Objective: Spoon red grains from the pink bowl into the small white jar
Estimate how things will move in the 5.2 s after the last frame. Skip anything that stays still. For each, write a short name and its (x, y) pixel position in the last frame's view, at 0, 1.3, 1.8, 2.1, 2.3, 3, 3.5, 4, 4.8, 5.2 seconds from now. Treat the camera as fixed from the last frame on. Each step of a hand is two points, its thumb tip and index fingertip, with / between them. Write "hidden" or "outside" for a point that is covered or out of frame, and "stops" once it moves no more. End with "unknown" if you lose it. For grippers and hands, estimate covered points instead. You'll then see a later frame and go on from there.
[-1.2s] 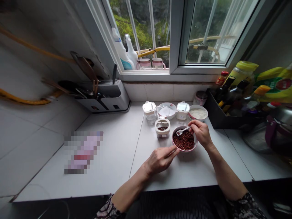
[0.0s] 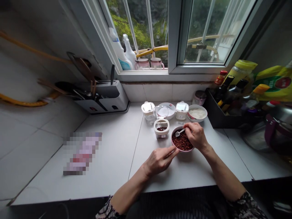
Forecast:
small white plastic spoon: (180, 132) (179, 133) (180, 129) (168, 123) (165, 127) (180, 135) (180, 133) (179, 129) (183, 132) (181, 135)
right hand: (186, 127)/(182, 129) (187, 127)/(184, 128) (188, 124)/(186, 125) (179, 123)/(175, 123) (177, 129)/(169, 130) (186, 128)/(183, 131) (188, 126)/(185, 128) (187, 122)/(184, 123) (190, 125)/(186, 128) (186, 128)/(183, 130)

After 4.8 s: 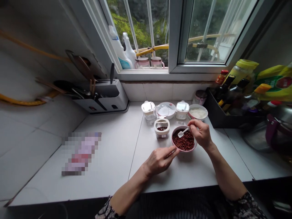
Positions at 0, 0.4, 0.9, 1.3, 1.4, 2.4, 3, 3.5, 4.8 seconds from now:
small white plastic spoon: (183, 132) (181, 135) (181, 134) (182, 134) (182, 134) (182, 131) (167, 127) (179, 132) (181, 127)
right hand: (191, 125)/(187, 128) (187, 127)/(184, 130) (189, 127)/(185, 129) (189, 127)/(184, 130) (188, 127)/(184, 129) (190, 125)/(187, 125) (178, 129)/(171, 128) (187, 127)/(183, 129) (188, 121)/(186, 122)

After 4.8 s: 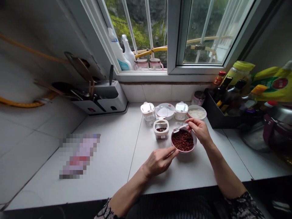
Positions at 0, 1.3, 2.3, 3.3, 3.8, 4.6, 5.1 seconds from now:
small white plastic spoon: (180, 128) (180, 134) (180, 133) (181, 130) (170, 122) (178, 135) (179, 134)
right hand: (187, 122)/(185, 122) (187, 128)/(183, 131) (187, 127)/(184, 130) (189, 125)/(186, 127) (181, 122)/(177, 122) (184, 129)/(180, 132) (185, 128)/(183, 130)

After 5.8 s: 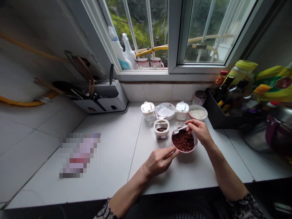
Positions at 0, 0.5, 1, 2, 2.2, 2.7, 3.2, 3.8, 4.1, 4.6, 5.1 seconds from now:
small white plastic spoon: (179, 129) (165, 126) (181, 136) (179, 137) (180, 136) (180, 134) (180, 129) (168, 125) (185, 125) (184, 132) (185, 130)
right hand: (186, 123)/(185, 124) (175, 128)/(169, 129) (188, 129)/(185, 132) (186, 129)/(182, 133) (187, 128)/(183, 132) (187, 128)/(184, 130) (188, 123)/(186, 124) (179, 127)/(172, 127) (192, 123)/(189, 124) (190, 127)/(187, 130) (192, 124)/(189, 125)

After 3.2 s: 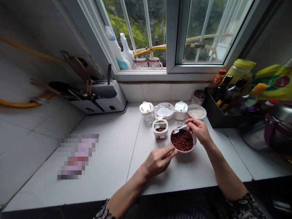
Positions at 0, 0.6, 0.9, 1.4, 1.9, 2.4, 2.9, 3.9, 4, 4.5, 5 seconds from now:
small white plastic spoon: (179, 128) (166, 125) (184, 125) (183, 132) (184, 129) (176, 125) (169, 126) (180, 135) (181, 133) (177, 126) (166, 127)
right hand: (187, 123)/(185, 123) (177, 127)/(171, 127) (190, 122)/(188, 123) (189, 127)/(186, 130) (191, 124)/(188, 125) (184, 122)/(182, 122) (182, 128)/(176, 127) (188, 128)/(185, 130) (189, 127)/(186, 128) (185, 122)/(183, 123) (178, 131)/(171, 130)

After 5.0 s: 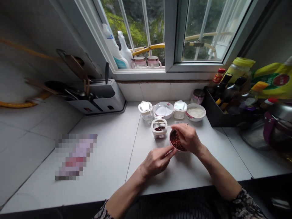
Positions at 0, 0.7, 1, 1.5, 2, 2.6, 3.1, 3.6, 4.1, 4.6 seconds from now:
small white plastic spoon: (165, 127) (179, 136) (181, 134) (179, 131) (166, 126) (179, 130) (178, 135) (179, 134) (179, 133) (175, 123)
right hand: (178, 130)/(170, 130) (186, 129)/(182, 132) (188, 127)/(185, 130) (187, 125)/(185, 126) (176, 128)/(170, 127) (187, 126)/(183, 128) (186, 129)/(182, 132) (187, 128)/(184, 130) (188, 127)/(185, 128) (184, 121)/(182, 121)

